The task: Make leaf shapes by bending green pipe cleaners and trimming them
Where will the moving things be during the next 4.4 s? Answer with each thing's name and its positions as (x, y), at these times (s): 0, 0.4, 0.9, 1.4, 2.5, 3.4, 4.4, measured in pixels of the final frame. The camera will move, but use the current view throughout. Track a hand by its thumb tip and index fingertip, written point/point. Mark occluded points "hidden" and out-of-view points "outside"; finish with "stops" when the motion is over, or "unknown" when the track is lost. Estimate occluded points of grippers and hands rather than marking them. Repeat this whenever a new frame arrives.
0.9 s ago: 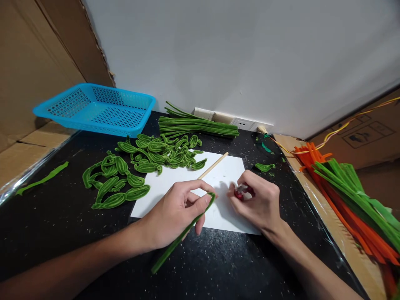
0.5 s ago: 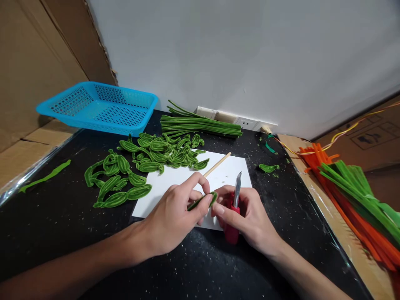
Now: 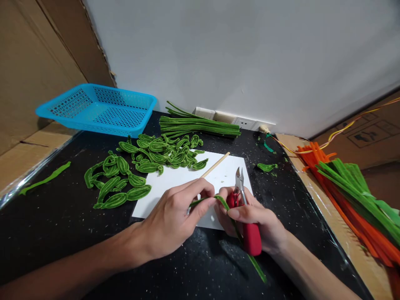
red-handled wire cutters: (243, 208) (247, 204) (240, 209) (234, 220) (238, 192) (238, 195) (236, 200)
green pipe cleaner: (222, 201) (222, 196) (220, 195) (209, 187) (207, 210) (216, 203) (219, 209)
left hand: (213, 200)/(212, 203) (208, 194)/(213, 195) (220, 197)/(213, 199) (209, 184)/(200, 189) (214, 188)/(224, 214) (227, 211)/(221, 220) (231, 218)/(220, 233)
right hand: (229, 213)/(226, 211) (231, 210)/(232, 208) (217, 210)/(222, 207) (217, 227)/(220, 221) (235, 190)/(243, 195) (240, 186)/(241, 196) (243, 187)/(240, 200)

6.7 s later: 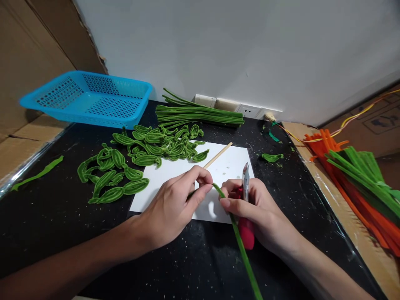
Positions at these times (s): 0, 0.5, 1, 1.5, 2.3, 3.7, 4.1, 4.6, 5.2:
red-handled wire cutters: (246, 205) (257, 202) (251, 206) (253, 207) (250, 208) (250, 198) (252, 197) (255, 196) (261, 197)
green pipe cleaner: (221, 193) (225, 198) (225, 204) (228, 211) (232, 231) (217, 205) (218, 205) (212, 202) (213, 194)
left hand: (208, 187)/(209, 188) (206, 195)/(212, 198) (213, 198)/(215, 201) (210, 204)/(207, 210) (209, 190)/(211, 190) (230, 201)/(227, 224) (233, 202)/(225, 224) (226, 197)/(223, 213) (223, 188)/(215, 211)
right hand: (216, 201)/(227, 210) (230, 207)/(239, 210) (227, 221)/(239, 220) (234, 220)/(242, 224) (223, 215)/(234, 218) (231, 185)/(232, 190) (229, 184)/(234, 194) (239, 177)/(232, 186) (246, 175)/(233, 174)

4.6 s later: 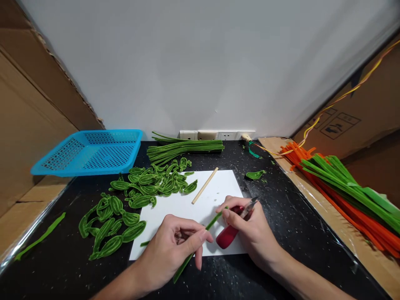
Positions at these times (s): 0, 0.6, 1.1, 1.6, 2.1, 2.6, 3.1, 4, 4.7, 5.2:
red-handled wire cutters: (236, 223) (240, 224) (232, 228) (232, 228) (240, 215) (238, 204) (233, 203) (223, 207) (223, 199) (221, 194)
green pipe cleaner: (201, 237) (200, 229) (206, 254) (197, 250) (191, 238) (188, 229) (183, 230) (191, 215) (182, 209) (182, 216)
left hand: (211, 230)/(215, 246) (207, 222)/(205, 245) (219, 233)/(214, 259) (207, 235)/(199, 261) (197, 226)/(190, 246) (198, 217)/(189, 242) (196, 213)/(187, 235) (202, 211)/(201, 231) (191, 201)/(191, 204) (187, 201)/(192, 219)
right hand: (219, 208)/(218, 216) (223, 206)/(216, 204) (211, 226)/(217, 225) (217, 216)/(221, 219) (227, 197)/(224, 204) (235, 197)/(226, 180) (229, 187)/(219, 180) (230, 221)/(216, 179) (213, 200)/(217, 180) (217, 197)/(213, 189)

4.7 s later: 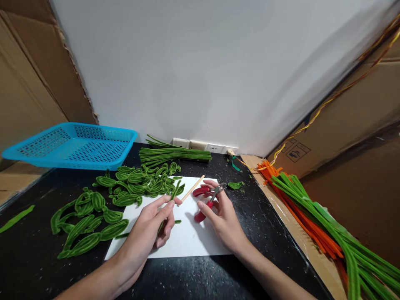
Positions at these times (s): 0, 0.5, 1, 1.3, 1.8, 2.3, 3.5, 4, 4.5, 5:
red-handled wire cutters: (207, 200) (206, 197) (194, 210) (198, 203) stops
green pipe cleaner: (169, 206) (169, 212) (179, 211) (187, 220) (186, 221) (185, 224) (179, 199) (185, 214) (184, 205) (187, 202)
left hand: (179, 198)/(178, 203) (176, 198)/(178, 216) (184, 202)/(184, 222) (190, 217)/(189, 236) (190, 221)/(187, 239) (189, 223)/(184, 246) (176, 199)/(175, 217) (183, 210)/(184, 231) (179, 197)/(176, 203) (180, 199)/(178, 206)
right hand: (199, 200)/(203, 183) (202, 199)/(199, 192) (197, 205)/(193, 198) (198, 214)/(194, 207) (197, 214)/(195, 215) (199, 210)/(198, 215) (216, 196)/(209, 197) (207, 208)/(199, 206) (202, 213)/(197, 196) (216, 196)/(215, 195)

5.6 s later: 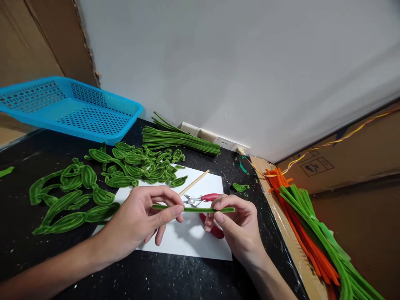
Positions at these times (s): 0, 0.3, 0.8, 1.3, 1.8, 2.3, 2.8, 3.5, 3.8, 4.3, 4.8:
green pipe cleaner: (194, 209) (199, 218) (191, 201) (190, 192) (200, 210) (206, 209) (203, 209) (192, 230) (191, 233) stops
left hand: (188, 209)/(182, 209) (189, 215)/(185, 219) (183, 198)/(178, 204) (178, 189)/(175, 194) (186, 209)/(185, 206) (189, 212)/(190, 210) (187, 215)/(188, 210) (191, 223)/(189, 221) (191, 223)/(188, 219) (192, 234)/(184, 220) (190, 239)/(184, 212)
right hand: (215, 216)/(216, 211) (204, 227)/(206, 217) (224, 208)/(228, 206) (233, 198)/(234, 198) (215, 216)/(217, 212) (229, 204)/(219, 201) (217, 199)/(210, 201) (193, 222)/(203, 241) (188, 229)/(201, 248) (188, 236)/(196, 256) (196, 251)/(201, 256)

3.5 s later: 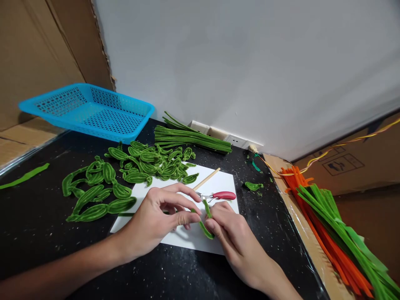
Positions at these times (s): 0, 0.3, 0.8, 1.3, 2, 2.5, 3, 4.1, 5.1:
green pipe cleaner: (206, 226) (205, 229) (204, 231) (207, 229) (210, 211) (202, 215) (205, 207) stops
left hand: (205, 218)/(203, 216) (205, 219)/(202, 215) (206, 230)/(198, 215) (205, 234)/(197, 207) (200, 210)/(193, 195) (202, 213)/(202, 202) (199, 202)/(194, 197) (201, 204)/(192, 199) (202, 205)/(192, 199)
right hand: (207, 218)/(217, 237) (202, 225)/(215, 243) (202, 231)/(211, 252) (211, 245)/(215, 251) (215, 212)/(220, 194) (211, 216)/(199, 208) (209, 220)/(209, 201) (209, 219)/(210, 204) (212, 215)/(213, 205)

